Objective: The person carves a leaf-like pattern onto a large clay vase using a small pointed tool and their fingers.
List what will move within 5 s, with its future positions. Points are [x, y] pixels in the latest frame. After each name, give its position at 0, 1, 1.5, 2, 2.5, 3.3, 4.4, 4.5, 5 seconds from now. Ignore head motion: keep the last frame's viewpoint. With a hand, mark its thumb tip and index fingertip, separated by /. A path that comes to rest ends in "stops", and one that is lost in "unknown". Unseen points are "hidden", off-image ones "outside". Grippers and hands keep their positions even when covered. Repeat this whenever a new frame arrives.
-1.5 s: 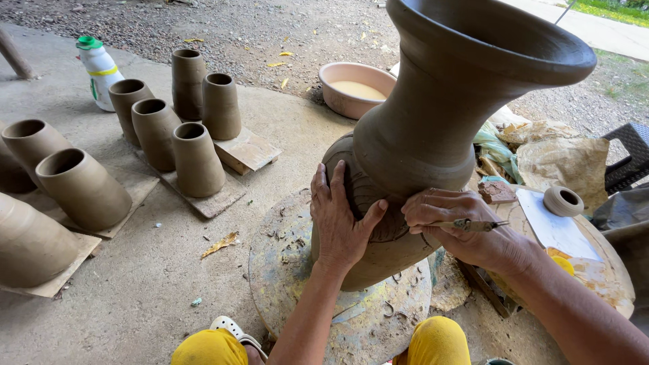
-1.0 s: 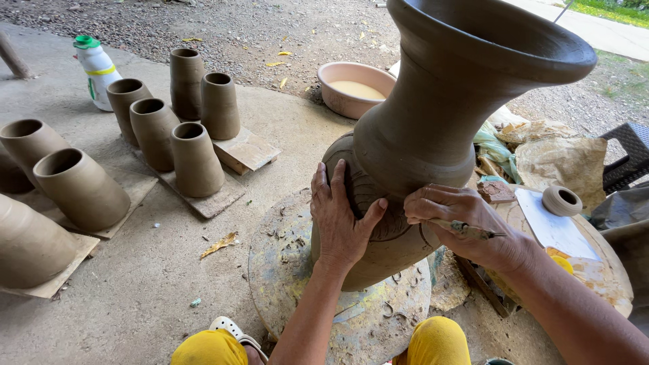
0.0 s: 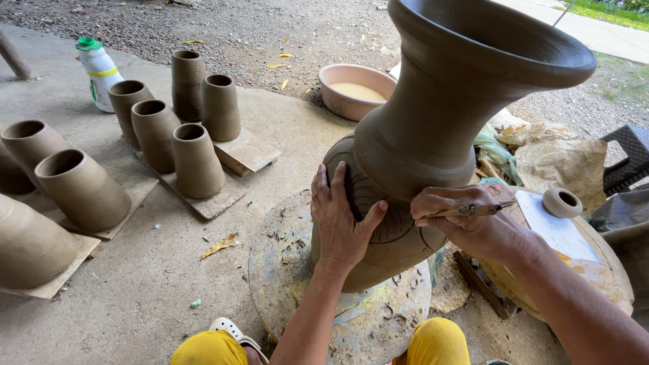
pointed carving tool: [462, 211] [551, 242] [563, 307] [501, 327] [507, 321] [508, 323] [504, 240] [503, 250] [465, 273]
left hand: [388, 202]/[340, 163] [436, 279]/[421, 226] [401, 238]/[354, 195] [396, 324]/[389, 334] [417, 241]/[402, 207] [383, 236]/[362, 194] [383, 231]/[355, 189] [382, 229]/[354, 188] [371, 209]/[337, 172]
right hand: [419, 222]/[414, 215] [464, 225]/[466, 220] [492, 295]/[489, 286] [450, 319]/[449, 316] [457, 312]/[459, 303] [466, 287]/[471, 283] [449, 251]/[449, 245] [441, 255]/[443, 247] [429, 267]/[415, 257]

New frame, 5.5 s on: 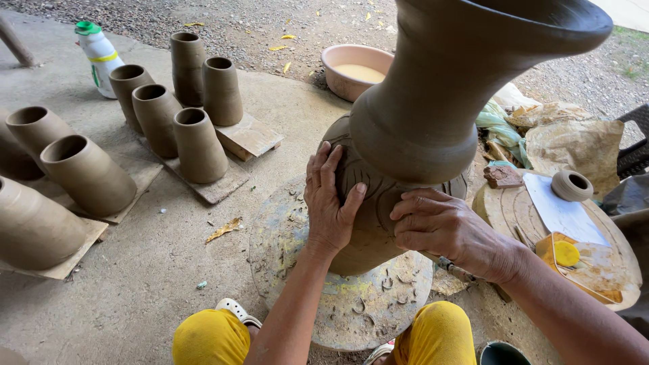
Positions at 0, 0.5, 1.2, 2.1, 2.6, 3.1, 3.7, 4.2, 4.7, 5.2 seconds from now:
pointed carving tool: [442, 263] [435, 265] [453, 244] [470, 241] [483, 228] [460, 230] [482, 232] [493, 230] [471, 232] [478, 240]
right hand: [408, 256]/[400, 238] [399, 250]/[393, 236] [427, 243]/[409, 234] [418, 232]/[416, 224] [411, 225]/[413, 222] [408, 214]/[405, 216] [412, 216]/[417, 212] [415, 213]/[421, 212] [404, 211]/[406, 209] [421, 207]/[421, 206]

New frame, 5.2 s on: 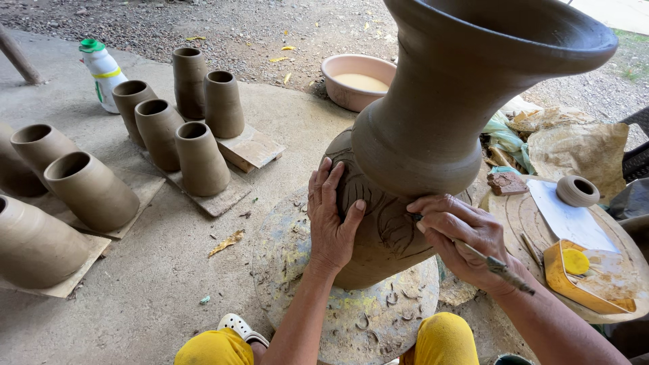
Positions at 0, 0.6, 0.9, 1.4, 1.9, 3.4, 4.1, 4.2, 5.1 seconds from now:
pointed carving tool: [481, 258] [466, 251] [460, 260] [534, 263] [564, 293] [437, 288] [453, 273] [452, 274] [455, 260]
left hand: [364, 199]/[340, 164] [364, 199]/[340, 164] [363, 199]/[338, 164] [353, 198]/[333, 164] [358, 254]/[315, 218] [355, 176]/[339, 151] stops
right hand: [422, 223]/[422, 223] [402, 224]/[408, 217] [411, 218]/[412, 217] [452, 229]/[462, 227] [472, 268]/[473, 266] [404, 271]/[395, 256] [418, 264]/[403, 256] [414, 262]/[401, 253] [421, 255]/[407, 249]

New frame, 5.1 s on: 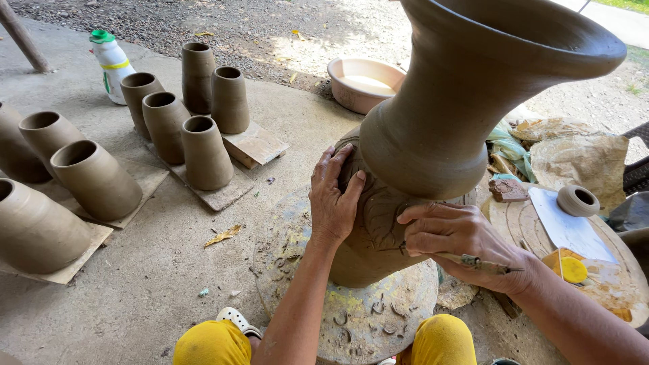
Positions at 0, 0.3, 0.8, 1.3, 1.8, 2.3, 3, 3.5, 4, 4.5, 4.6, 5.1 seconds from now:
pointed carving tool: [462, 260] [457, 265] [453, 251] [465, 260] [454, 244] [488, 246] [468, 248] [474, 243] [481, 253] [468, 254] [493, 249] [487, 247]
right hand: [428, 253]/[414, 246] [431, 256]/[412, 247] [414, 239]/[408, 228] [443, 258]/[420, 247] [432, 238]/[411, 224] [423, 233]/[421, 230] [436, 235]/[423, 224] [433, 219]/[420, 213] [442, 237]/[432, 235] [432, 219]/[423, 216] [429, 217]/[428, 217] [452, 230]/[432, 222]

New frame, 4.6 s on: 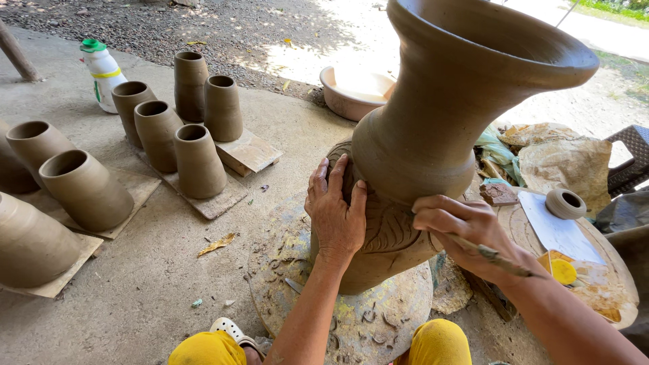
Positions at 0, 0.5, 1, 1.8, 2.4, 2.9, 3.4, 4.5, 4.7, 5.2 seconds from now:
pointed carving tool: [482, 250] [476, 249] [512, 271] [534, 298] [541, 274] [501, 298] [476, 303] [486, 298] [495, 294] [477, 296]
paint-stained pottery turntable: [340, 283] [340, 283] [340, 283] [358, 285] [364, 284] [360, 281] stops
left hand: [361, 182]/[342, 156] [358, 182]/[341, 157] [351, 180]/[336, 157] [379, 210]/[327, 173] [400, 248]/[371, 202] [364, 191]/[313, 153] [396, 201]/[338, 155] [398, 207]/[341, 154] stops
right hand: [420, 221]/[419, 220] [443, 233]/[423, 225] [432, 230]/[434, 230] [462, 273]/[464, 263] [469, 268]/[469, 259] [434, 281]/[437, 272] [418, 275]/[418, 267] [425, 266]/[424, 261] [431, 260]/[434, 257] [417, 265]/[417, 260]

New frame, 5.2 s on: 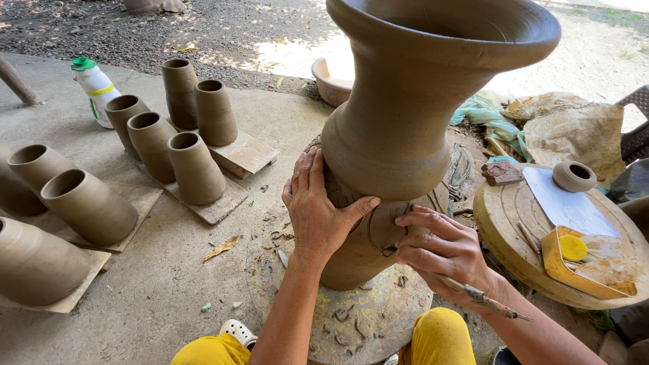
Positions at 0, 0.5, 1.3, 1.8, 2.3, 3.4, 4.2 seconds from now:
pointed carving tool: [462, 288] [489, 273] [474, 267] [493, 263] [467, 256] [472, 256] [465, 325]
left hand: [380, 201]/[319, 152] [379, 200]/[318, 152] [380, 200]/[318, 153] [379, 199]/[317, 153] [378, 200]/[317, 153] [379, 198]/[318, 152] [399, 296]/[394, 277]
right hand: [402, 261]/[400, 256] [416, 246]/[417, 242] [402, 244]/[406, 239] [413, 233]/[416, 239] [400, 236]/[401, 231] [402, 219]/[408, 216] [404, 304]/[407, 299]

